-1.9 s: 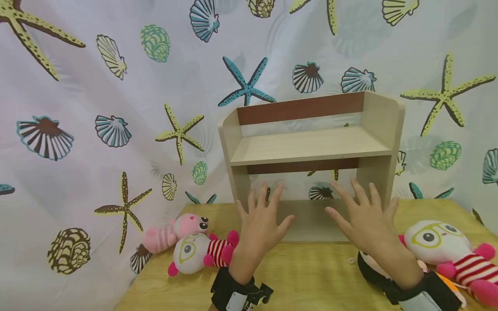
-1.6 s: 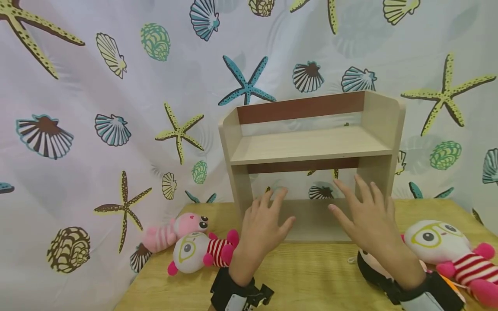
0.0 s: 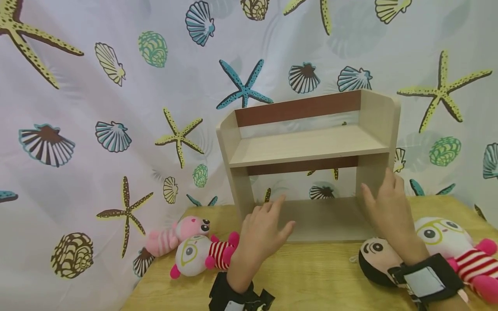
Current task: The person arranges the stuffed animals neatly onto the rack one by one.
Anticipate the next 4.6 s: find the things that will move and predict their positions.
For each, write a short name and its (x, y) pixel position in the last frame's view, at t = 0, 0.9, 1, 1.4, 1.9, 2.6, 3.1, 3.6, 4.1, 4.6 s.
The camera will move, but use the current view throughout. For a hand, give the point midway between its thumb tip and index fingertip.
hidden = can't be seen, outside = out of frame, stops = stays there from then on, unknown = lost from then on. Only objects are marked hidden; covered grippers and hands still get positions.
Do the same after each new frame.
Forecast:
small panda plush with yellow glasses and red striped shirt: (205, 255) (205, 255) (205, 255) (205, 255) (205, 255) (205, 255) (205, 255) (205, 255) (212, 254) (215, 254)
left hand: (288, 207) (287, 209) (287, 209) (288, 211) (268, 210) (224, 223) (207, 231) (201, 243) stops
right hand: (372, 176) (379, 174) (379, 175) (383, 176) stops

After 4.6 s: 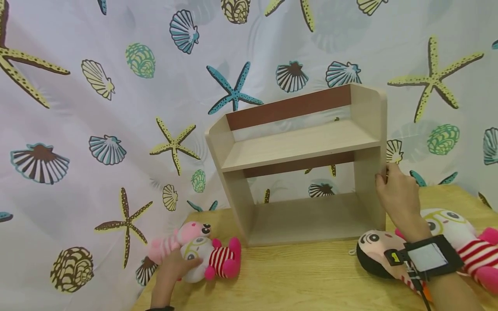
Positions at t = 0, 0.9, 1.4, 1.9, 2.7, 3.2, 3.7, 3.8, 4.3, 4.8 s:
small panda plush with yellow glasses and red striped shirt: (209, 258) (232, 246) (235, 247) (250, 245) (263, 218) (265, 209) (264, 203) (263, 202) (266, 198) (266, 198)
left hand: (196, 251) (220, 228) (227, 229) (241, 223) (255, 203) (259, 191) (258, 186) (258, 186) (259, 181) (259, 182)

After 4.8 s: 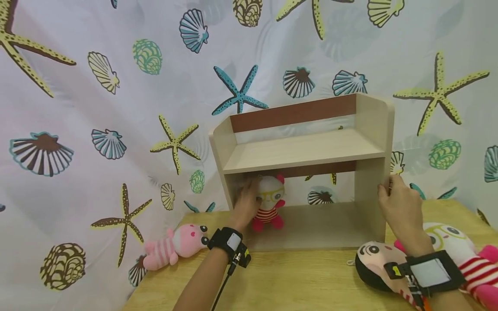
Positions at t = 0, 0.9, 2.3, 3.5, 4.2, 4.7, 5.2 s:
left hand: (261, 186) (261, 183) (262, 185) (253, 237) (223, 231) (192, 223) (187, 224)

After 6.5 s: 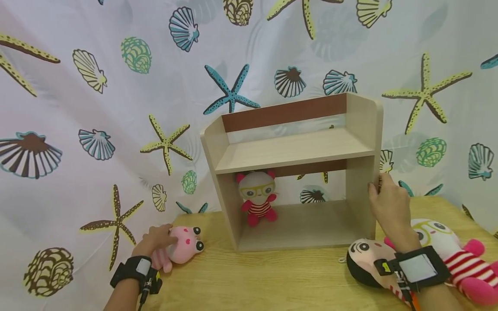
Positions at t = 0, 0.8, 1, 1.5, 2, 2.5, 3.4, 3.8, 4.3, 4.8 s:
pink hippo plush: (175, 247) (178, 253) (179, 254) (187, 259) (211, 252) (235, 243) (278, 220) (295, 212) (305, 210) (309, 205)
left hand: (180, 229) (185, 238) (189, 237) (198, 242) (219, 235) (237, 225) (273, 205) (286, 198) (296, 197) (301, 191)

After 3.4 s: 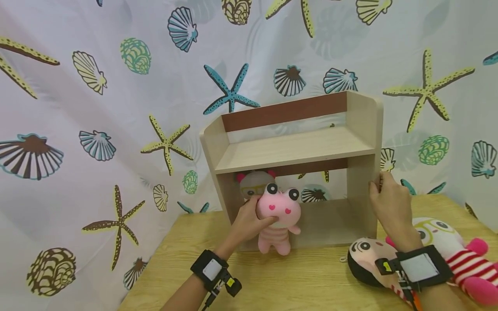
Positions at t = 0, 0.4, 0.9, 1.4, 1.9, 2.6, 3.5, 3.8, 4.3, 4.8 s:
pink hippo plush: (277, 220) (293, 212) (304, 210) (309, 205) (314, 200) (318, 197) (321, 194) stops
left hand: (273, 204) (286, 197) (297, 196) (301, 191) (307, 188) (309, 185) (313, 181) stops

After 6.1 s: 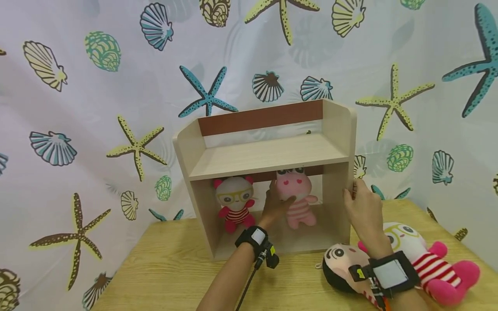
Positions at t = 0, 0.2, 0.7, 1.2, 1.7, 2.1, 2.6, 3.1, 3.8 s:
left hand: (284, 185) (283, 185) (273, 184) (268, 190) (253, 198) (220, 193) (199, 191) (201, 196) (201, 196)
right hand: (345, 185) (345, 185) (344, 185) (344, 185) (344, 185) (344, 185) (344, 185) (343, 186) (342, 194)

